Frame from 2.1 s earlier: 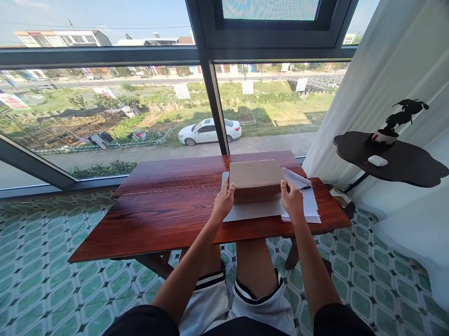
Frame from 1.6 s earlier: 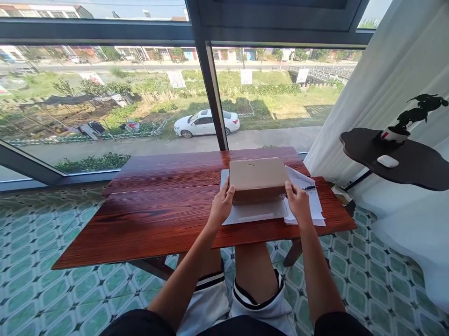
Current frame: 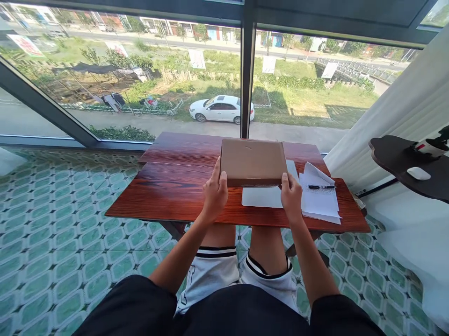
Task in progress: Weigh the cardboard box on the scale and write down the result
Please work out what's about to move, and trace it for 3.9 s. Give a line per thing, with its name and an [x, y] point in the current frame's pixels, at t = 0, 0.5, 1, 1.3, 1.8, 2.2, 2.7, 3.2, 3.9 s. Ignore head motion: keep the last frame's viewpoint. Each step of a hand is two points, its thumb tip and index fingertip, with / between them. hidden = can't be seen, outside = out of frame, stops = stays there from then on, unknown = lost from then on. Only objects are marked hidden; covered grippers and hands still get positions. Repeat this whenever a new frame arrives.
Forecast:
brown cardboard box: [253, 162] [218, 166] [207, 171] [208, 174] [209, 175] [208, 174] [203, 174] stops
left hand: [223, 172]/[219, 158] [182, 180]/[181, 166] [172, 185]/[171, 172] [173, 186]/[172, 174] [175, 184]/[174, 174] [176, 184]/[173, 174] [189, 181]/[190, 168] [285, 199]/[297, 195] [328, 225]/[337, 224]
right hand: [285, 174]/[279, 173] [248, 174]/[243, 174] [234, 177]/[233, 173] [233, 178]/[234, 173] [233, 177]/[234, 172] [233, 180]/[238, 172] [282, 180]/[276, 175] [315, 184]/[311, 179] [326, 187]/[322, 182]

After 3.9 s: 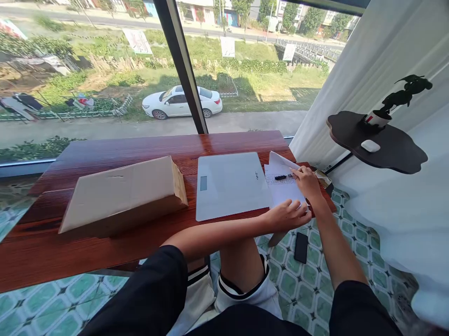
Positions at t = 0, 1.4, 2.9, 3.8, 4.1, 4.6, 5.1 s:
black pen: [286, 177] [324, 179] [320, 178] stops
right hand: [294, 175]/[290, 169] [301, 176]/[307, 182] stops

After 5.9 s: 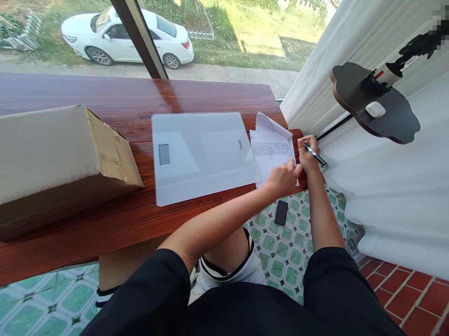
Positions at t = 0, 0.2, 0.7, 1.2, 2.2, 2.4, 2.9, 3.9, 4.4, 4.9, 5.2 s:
brown cardboard box: [65, 167] [65, 167] [65, 167] [65, 167] [65, 167] [65, 167] [65, 167] [65, 167] [65, 167] [32, 174] [27, 177]
black pen: [315, 155] [307, 151] [302, 146] [302, 144] [298, 154] stops
left hand: [292, 176]/[294, 172] [294, 176]/[296, 175] [303, 190]/[303, 189] [231, 215]/[235, 216] [74, 228]/[90, 220] [79, 226]/[94, 220] [75, 226]/[92, 220] outside outside outside outside
right hand: [300, 139]/[301, 143] [300, 139]/[299, 136] [301, 142]/[299, 136] [299, 143]/[297, 135] [298, 145]/[298, 141] [298, 147]/[299, 144] [297, 148]/[298, 145] [271, 137]/[278, 127] [111, 159]/[137, 136] [89, 169]/[131, 144] [89, 167]/[104, 152]

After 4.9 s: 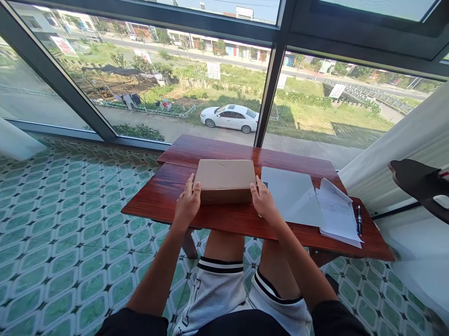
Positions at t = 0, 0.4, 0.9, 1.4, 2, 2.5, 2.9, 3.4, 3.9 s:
brown cardboard box: [224, 180] [224, 181] [224, 181] [228, 179] [265, 180] [295, 182] [301, 183] stops
left hand: [198, 184]/[193, 175] [197, 184]/[194, 177] [194, 183]/[192, 176] [198, 182]/[196, 173] [235, 179]/[231, 170] [269, 179]/[263, 170] [278, 180]/[271, 171] [281, 181]/[272, 171] [276, 183]/[272, 174]
right hand: [251, 184]/[255, 178] [252, 184]/[248, 178] [252, 185]/[246, 182] [259, 185]/[252, 179] [298, 189]/[285, 189] [331, 191]/[321, 201] [337, 193]/[327, 203] [336, 193]/[325, 201] [340, 198]/[325, 196]

